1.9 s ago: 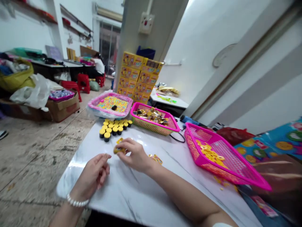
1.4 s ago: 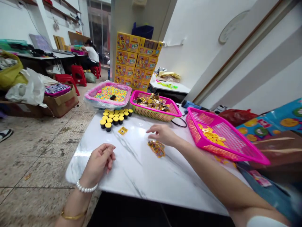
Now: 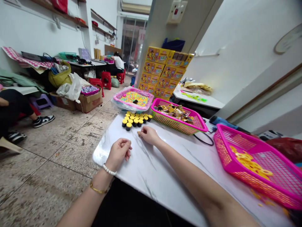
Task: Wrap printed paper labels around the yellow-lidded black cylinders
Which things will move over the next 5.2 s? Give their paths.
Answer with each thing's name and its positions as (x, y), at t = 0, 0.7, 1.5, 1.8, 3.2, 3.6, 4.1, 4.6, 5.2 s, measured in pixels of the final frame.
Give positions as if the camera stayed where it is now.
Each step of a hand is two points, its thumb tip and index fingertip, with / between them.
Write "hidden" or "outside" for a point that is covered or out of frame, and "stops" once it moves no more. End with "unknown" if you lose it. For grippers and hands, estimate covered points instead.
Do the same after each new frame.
printed yellow label sleeve: (140, 133) (132, 146) (132, 146) (130, 147) (132, 142) (126, 143) (120, 140) (122, 137) (121, 133)
left hand: (134, 139)/(130, 143) (132, 140)/(131, 148) (132, 148)/(129, 149) (133, 145)/(131, 148) (128, 144)/(129, 147) (127, 144)/(126, 146) (120, 138)/(118, 142) (122, 135)/(122, 136) (119, 134)/(120, 131)
right hand: (139, 133)/(142, 135) (132, 145)/(135, 148) (136, 143)/(132, 144) (133, 148)/(134, 153) (133, 142)/(137, 148) (129, 146)/(131, 152) (130, 126)/(131, 127) (131, 127)/(133, 125) (130, 132)/(131, 129)

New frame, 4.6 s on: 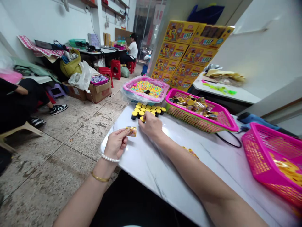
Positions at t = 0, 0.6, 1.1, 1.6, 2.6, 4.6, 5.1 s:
yellow-lidded black cylinder: (142, 119) (140, 125) (140, 128) (139, 131) (135, 130) hidden hidden
left hand: (131, 129)/(131, 129) (128, 127)/(129, 124) (130, 127)/(130, 127) (136, 131)/(135, 126) (140, 133)/(138, 127) unknown
right hand: (141, 119)/(143, 118) (141, 126)/(142, 123) (138, 132)/(143, 127) (140, 135)/(140, 127) (136, 132)/(135, 128) (152, 116)/(160, 104) (163, 105)/(167, 106)

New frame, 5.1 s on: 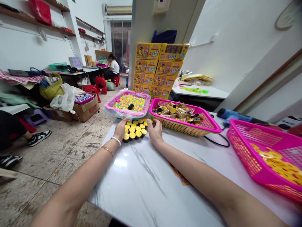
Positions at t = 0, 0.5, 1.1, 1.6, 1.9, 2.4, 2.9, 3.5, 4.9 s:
bunch of yellow-lidded black cylinders: (135, 129) (140, 133) (141, 133) (144, 138) (147, 141) (144, 140) (143, 138) (145, 141) (145, 141)
yellow-lidded black cylinder: hidden hidden (131, 144) (133, 146) (134, 147) (132, 146) (129, 144) (130, 147) (135, 174)
yellow-lidded black cylinder: hidden hidden hidden hidden (167, 144) (166, 149) (167, 145) (167, 147) (168, 150)
right hand: (147, 120)/(151, 119) (151, 117)/(151, 121) (149, 116)/(148, 122) (155, 123)/(154, 127) (163, 133)/(163, 134) (154, 129)/(154, 129) (165, 147)/(165, 141) (168, 141)/(170, 150) (179, 165)/(176, 162)

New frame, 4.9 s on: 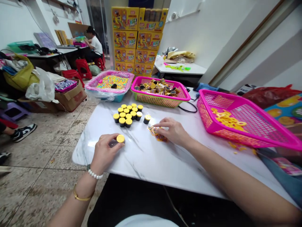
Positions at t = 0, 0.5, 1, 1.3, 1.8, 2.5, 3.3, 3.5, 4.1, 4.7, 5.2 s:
yellow-lidded black cylinder: (119, 140) (124, 137) (124, 137) (124, 137) (124, 137) (124, 137) (124, 137) (124, 137) (129, 132) (125, 140) (122, 140)
printed yellow label sleeve: (153, 129) (152, 136) (119, 149) (115, 144) (117, 151) (118, 152) (115, 155) (113, 159) (113, 144) (116, 143) (115, 142)
left hand: (122, 143)/(121, 137) (124, 145)/(123, 145) (114, 141)/(116, 150) (111, 142)/(115, 148) (109, 151)/(113, 153) (106, 155)/(109, 155) (112, 158)/(110, 159) (112, 157)/(112, 156) (110, 145)/(109, 147) (113, 141)/(114, 144) (124, 143)/(124, 139)
right hand: (155, 129)/(153, 127) (152, 133)/(151, 137) (118, 139)/(120, 145) (118, 138)/(118, 143) (118, 148)/(121, 154) (120, 150)/(123, 158) (119, 155)/(117, 160) (119, 153)/(118, 154) (128, 132)/(126, 127) (123, 144)/(125, 137) (123, 146)/(120, 141)

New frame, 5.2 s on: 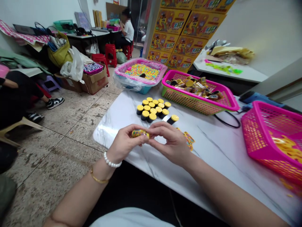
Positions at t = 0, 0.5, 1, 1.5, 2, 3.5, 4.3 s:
printed yellow label sleeve: (138, 134) (138, 132) (146, 136) (144, 133) (142, 136) hidden hidden
printed yellow label sleeve: hidden hidden hidden hidden hidden (152, 133) (151, 139)
left hand: (149, 138)/(147, 133) (149, 128)/(146, 131) (146, 125)/(144, 138) (148, 127)/(144, 136) (146, 126)/(143, 139) (156, 136)/(151, 141) (144, 136)/(141, 139)
right hand: (146, 140)/(144, 134) (147, 134)/(147, 132) (152, 135)/(155, 136) (151, 136)/(150, 137) (147, 140)/(146, 138) (157, 134)/(157, 126) (157, 136)/(156, 144)

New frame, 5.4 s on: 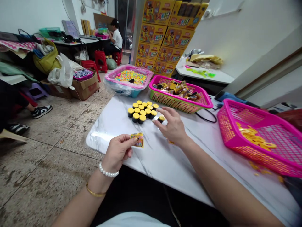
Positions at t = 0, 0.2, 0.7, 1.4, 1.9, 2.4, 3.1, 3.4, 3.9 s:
yellow-lidded black cylinder: (161, 119) (164, 120) (160, 126) (150, 130) (153, 131) (150, 135) (147, 137) (144, 136) (143, 138)
printed yellow label sleeve: (137, 140) (141, 138) (141, 132) (140, 133) (142, 132) (140, 135) (141, 136) stops
left hand: (140, 139)/(136, 142) (141, 138)/(141, 139) (136, 133)/(139, 132) (138, 132)/(137, 134) (140, 131)/(137, 131) (146, 138)/(143, 133) (147, 135)/(146, 134) (148, 138)/(147, 131) (146, 138)/(145, 137)
right hand: (154, 121)/(156, 114) (162, 121)/(160, 117) (163, 127)/(158, 121) (152, 129)/(152, 129) (152, 135)/(155, 127) (151, 139)/(149, 129) (152, 141)/(150, 136) (146, 138)/(148, 137) (146, 138)/(148, 140)

